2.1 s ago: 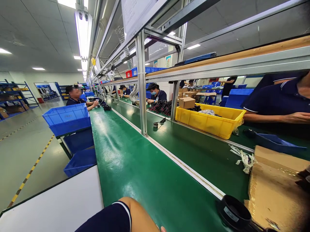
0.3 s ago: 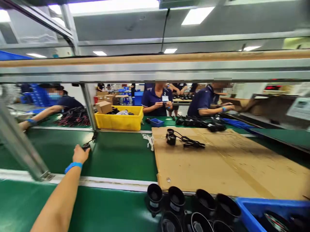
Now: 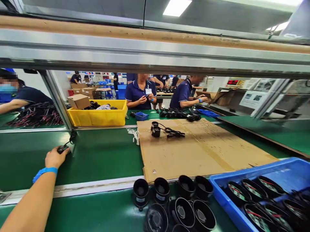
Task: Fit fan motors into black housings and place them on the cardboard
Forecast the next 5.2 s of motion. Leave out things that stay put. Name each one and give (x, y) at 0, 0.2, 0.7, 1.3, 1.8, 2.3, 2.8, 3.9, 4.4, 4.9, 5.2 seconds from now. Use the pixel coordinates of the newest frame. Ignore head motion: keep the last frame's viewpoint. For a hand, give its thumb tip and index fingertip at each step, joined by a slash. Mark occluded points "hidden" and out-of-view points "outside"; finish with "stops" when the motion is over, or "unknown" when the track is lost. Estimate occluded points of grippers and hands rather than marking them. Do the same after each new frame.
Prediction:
fan motor with green circuit board and cable: (62, 150) (67, 170) outside outside outside outside hidden outside outside outside outside
black cylindrical housing: (157, 219) (157, 219) (157, 219) (157, 219) (157, 219) (154, 214) outside hidden outside outside outside

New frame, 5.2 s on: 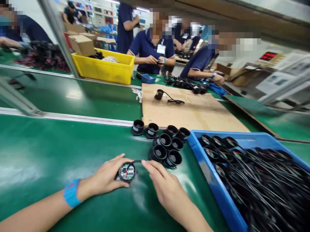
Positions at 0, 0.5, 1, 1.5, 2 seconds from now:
fan motor with green circuit board and cable: (127, 171) (128, 176) (131, 179) stops
black cylindrical housing: (126, 172) (128, 177) (130, 181) (130, 181) (127, 180)
left hand: (129, 189)/(132, 165) (134, 199)/(136, 168) (132, 203)/(138, 165) (130, 197)/(132, 157) (127, 208)/(131, 156)
right hand: (160, 180)/(146, 165) (158, 180)/(147, 166) (150, 192)/(148, 174) (135, 191)/(132, 168) (128, 194)/(130, 174)

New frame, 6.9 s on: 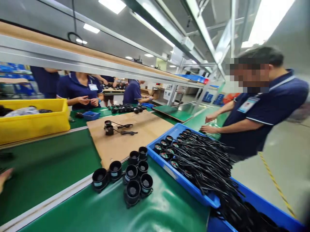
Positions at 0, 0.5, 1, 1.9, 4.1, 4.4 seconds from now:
black cylindrical housing: (100, 179) (100, 179) (100, 179) (103, 182) hidden outside

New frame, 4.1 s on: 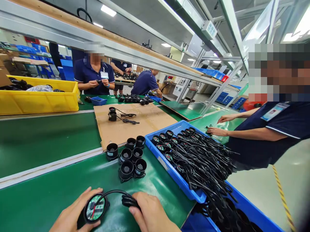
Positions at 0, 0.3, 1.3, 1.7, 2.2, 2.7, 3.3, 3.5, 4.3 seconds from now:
fan motor with green circuit board and cable: (95, 208) (94, 212) (86, 211) (97, 205) (97, 208) (101, 212) (103, 208) (103, 207) (106, 209)
black cylindrical housing: hidden (93, 214) (88, 211) (97, 207) (97, 210) (101, 213) (104, 209) (104, 208) (108, 209)
right hand: (130, 212)/(131, 207) (125, 215)/(126, 212) (123, 216)/(122, 211) (127, 209)/(128, 209) (131, 207)/(131, 207) (133, 211)/(131, 204) (129, 216)/(131, 196) (111, 218)/(112, 198) (105, 218)/(107, 201)

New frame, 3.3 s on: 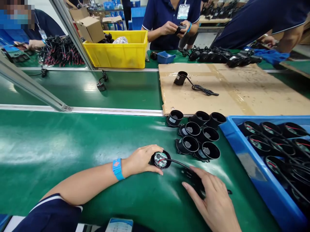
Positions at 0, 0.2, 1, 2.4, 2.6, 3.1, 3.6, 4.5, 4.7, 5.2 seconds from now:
fan motor with green circuit board and cable: (161, 159) (161, 159) (163, 161) (165, 162) (167, 162) (166, 158) (166, 159) (166, 158) (165, 158) (165, 162)
black cylindrical housing: (160, 160) (161, 159) (164, 161) (166, 162) (166, 162) (166, 159) (165, 159) (165, 158) (165, 159) (165, 163)
left hand: (164, 176)/(164, 152) (164, 176)/(164, 155) (162, 168)/(166, 158) (166, 172)/(171, 148) (166, 171)/(170, 152) (170, 170)/(167, 151) (156, 121)/(152, 108) (139, 150)/(132, 126) (162, 182)/(160, 150) (169, 173)/(167, 156)
right hand: (185, 183)/(190, 168) (169, 173)/(171, 159) (162, 168)/(166, 157) (165, 171)/(169, 163) (166, 170)/(170, 162) (172, 154)/(171, 149) (169, 157)/(164, 151) (170, 158)/(170, 151) (175, 164)/(174, 159) (170, 165)/(170, 158)

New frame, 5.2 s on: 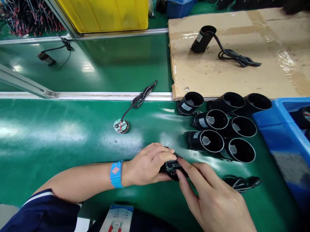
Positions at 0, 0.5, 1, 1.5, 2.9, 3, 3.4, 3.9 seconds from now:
fan motor with green circuit board and cable: (173, 166) (174, 167) (172, 164) (172, 163) (169, 164) (169, 165) (173, 163) (175, 160)
black cylindrical housing: (173, 167) (175, 167) (172, 166) (172, 165) (170, 165) (171, 166) (174, 163) (175, 161)
left hand: (177, 181)/(176, 160) (178, 181)/(177, 160) (177, 179)/(175, 157) (178, 179)/(175, 154) (177, 179)/(172, 160) (177, 180)/(172, 161) (176, 179)/(173, 163) (176, 174)/(175, 159)
right hand: (180, 173)/(179, 159) (175, 166)/(183, 167) (173, 163)/(181, 163) (176, 165)/(183, 168) (175, 159)/(172, 152) (175, 159)/(173, 152) (177, 159)/(175, 152) (175, 160)/(174, 146)

